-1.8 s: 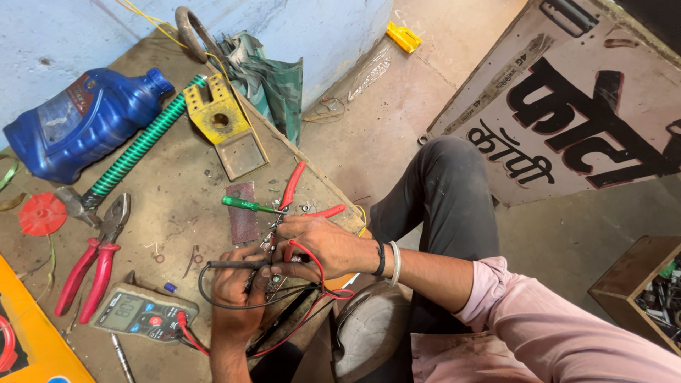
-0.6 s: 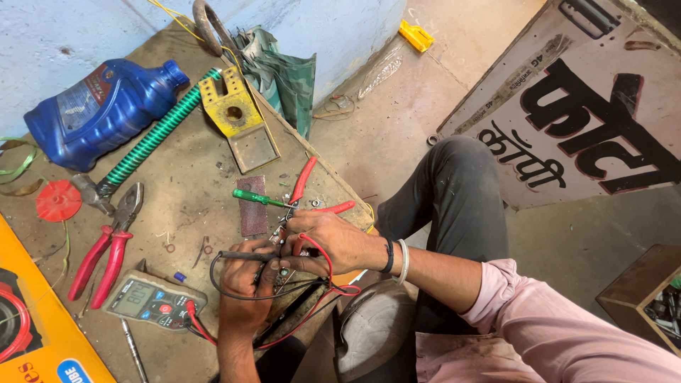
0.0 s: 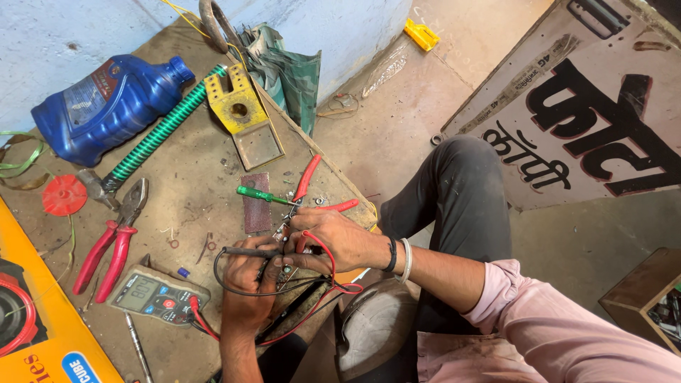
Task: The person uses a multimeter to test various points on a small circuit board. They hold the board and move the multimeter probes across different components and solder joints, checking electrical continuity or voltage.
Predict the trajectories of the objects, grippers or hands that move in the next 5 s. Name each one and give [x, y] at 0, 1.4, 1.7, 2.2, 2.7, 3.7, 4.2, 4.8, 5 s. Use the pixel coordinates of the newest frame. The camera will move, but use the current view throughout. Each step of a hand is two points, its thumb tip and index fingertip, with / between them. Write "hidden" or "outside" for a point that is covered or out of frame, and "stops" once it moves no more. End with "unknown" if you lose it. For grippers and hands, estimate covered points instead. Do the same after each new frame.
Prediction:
red multimeter probe: [301, 240] [301, 242] [301, 240] [302, 241] [302, 240] [303, 241] [307, 234] [314, 222] [327, 208]
black multimeter probe: [253, 252] [253, 252] [253, 252] [252, 252] [253, 251] [254, 251] [261, 245] [255, 238] [253, 239]
right hand: [287, 267]/[297, 252] [288, 267]/[299, 254] [288, 268]/[298, 252] [289, 267]/[299, 255] [287, 267]/[297, 254] [290, 267]/[299, 254] [291, 258]/[298, 249] [285, 246]/[288, 240] [291, 226]/[301, 226]

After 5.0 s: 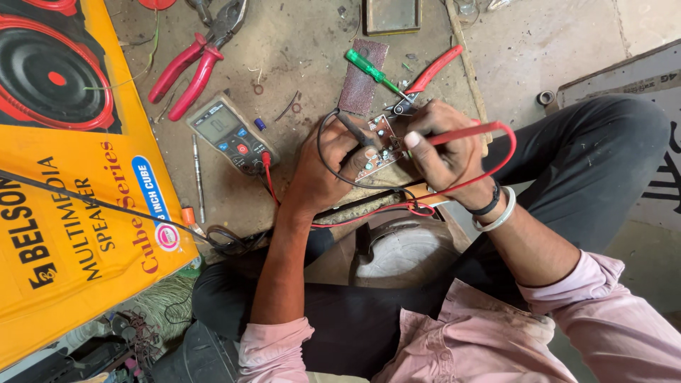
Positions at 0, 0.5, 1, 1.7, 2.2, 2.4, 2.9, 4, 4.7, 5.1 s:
red multimeter probe: [455, 135] [432, 147] [420, 169] stops
right hand: [404, 136]/[411, 141] [391, 151]/[395, 152] [385, 163]/[396, 163] [389, 170]/[398, 165] stops

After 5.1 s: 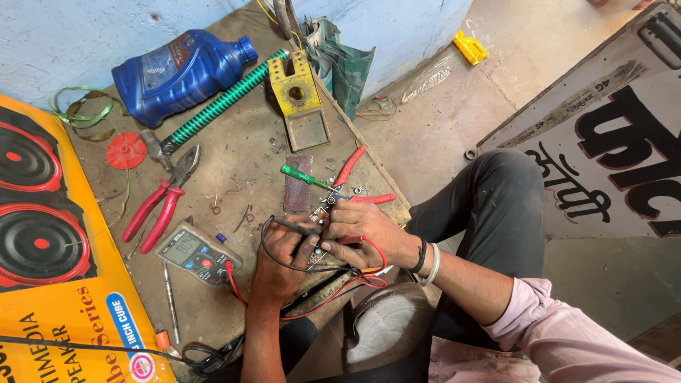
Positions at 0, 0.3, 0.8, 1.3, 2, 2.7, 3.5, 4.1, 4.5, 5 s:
red multimeter probe: [347, 240] [346, 240] [348, 240] [349, 238] [350, 236] [352, 205] [351, 210] stops
black multimeter probe: [295, 227] [294, 227] [295, 227] [296, 226] [292, 226] [293, 215] stops
left hand: [315, 235]/[314, 228] [315, 235]/[313, 228] [315, 235]/[315, 228] [316, 235]/[314, 227] [314, 235]/[314, 227] [311, 227]/[307, 218] [312, 226]/[307, 216] stops
right hand: [325, 247]/[334, 241] [325, 248]/[333, 242] [325, 247]/[334, 241] [325, 246]/[336, 241] [327, 243]/[332, 240] [323, 221]/[332, 219] [321, 228]/[327, 223] stops

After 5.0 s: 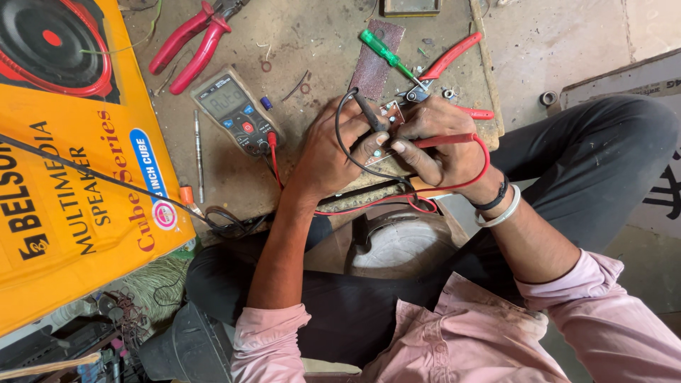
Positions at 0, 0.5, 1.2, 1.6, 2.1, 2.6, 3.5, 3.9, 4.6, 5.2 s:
red multimeter probe: [438, 140] [435, 143] [444, 135] [439, 138] [434, 143] [481, 107] [453, 128] [445, 132] [442, 137] [468, 117]
right hand: [393, 144]/[401, 140] [391, 148]/[399, 140] [398, 137]/[404, 141] [395, 139]/[404, 142] [390, 148]/[404, 145] [436, 105]/[440, 123] [406, 129]/[417, 134] [400, 135]/[406, 135] [398, 138]/[403, 137] [418, 108]/[426, 111]

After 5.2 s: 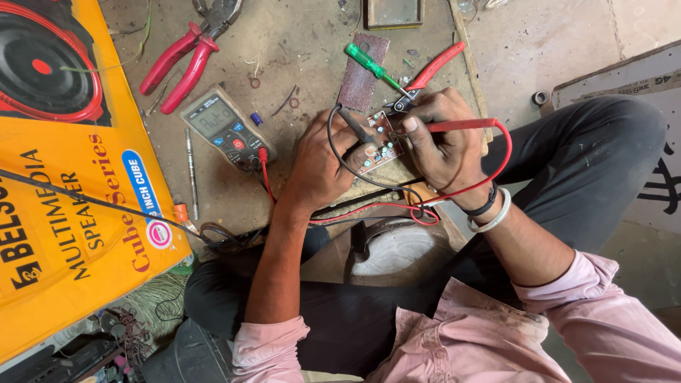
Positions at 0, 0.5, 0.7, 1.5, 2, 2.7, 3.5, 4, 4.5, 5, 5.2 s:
red multimeter probe: [453, 126] [434, 131] [432, 133] [431, 137] [432, 136] [418, 150] [424, 152] [419, 154] [435, 152] [442, 139] [436, 143]
black multimeter probe: [355, 126] [358, 125] [359, 126] [364, 134] [360, 129] [347, 142] [352, 140] [358, 142] [354, 143] [358, 136] [357, 137]
right hand: [405, 119]/[413, 121] [389, 137]/[396, 131] [388, 141]/[390, 133] [389, 143]/[394, 136] [387, 142]/[392, 133] [388, 159]/[395, 146] [394, 160]/[400, 151] [390, 160]/[399, 150] [396, 154]/[396, 150] [407, 126]/[408, 118] [400, 132]/[402, 124]

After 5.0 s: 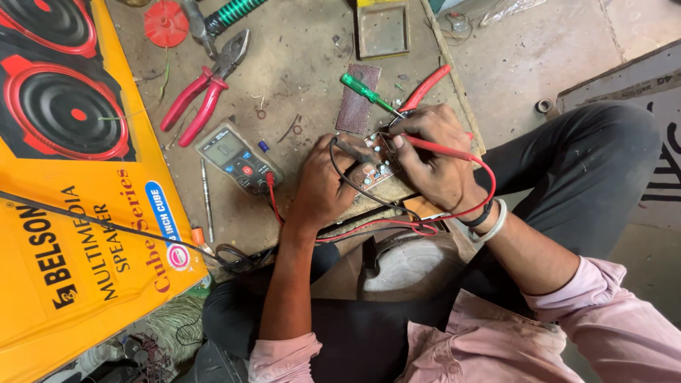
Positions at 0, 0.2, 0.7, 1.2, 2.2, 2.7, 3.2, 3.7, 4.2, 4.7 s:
red multimeter probe: [432, 147] [427, 152] [431, 149] [421, 148] [422, 151] [420, 149] [422, 146] [420, 144] [422, 139] [426, 127]
black multimeter probe: [354, 152] [353, 153] [352, 151] [348, 153] [326, 152] [301, 151] [304, 148] [328, 148] [345, 147] [346, 138]
left hand: [369, 164]/[372, 157] [370, 165]/[370, 158] [369, 165]/[372, 155] [371, 166]/[368, 159] [355, 166]/[357, 161] [327, 164]/[329, 159] [333, 163]/[334, 159] [356, 164]/[357, 156] [363, 159]/[362, 152] [362, 154]/[364, 144]
right hand: [398, 138]/[397, 131] [392, 145]/[393, 137] [397, 145]/[397, 141] [392, 144]/[395, 142] [398, 151]/[405, 154] [397, 149]/[402, 147] [403, 147]/[410, 145] [397, 145]/[409, 146] [390, 140]/[396, 142] [388, 125]/[390, 123]

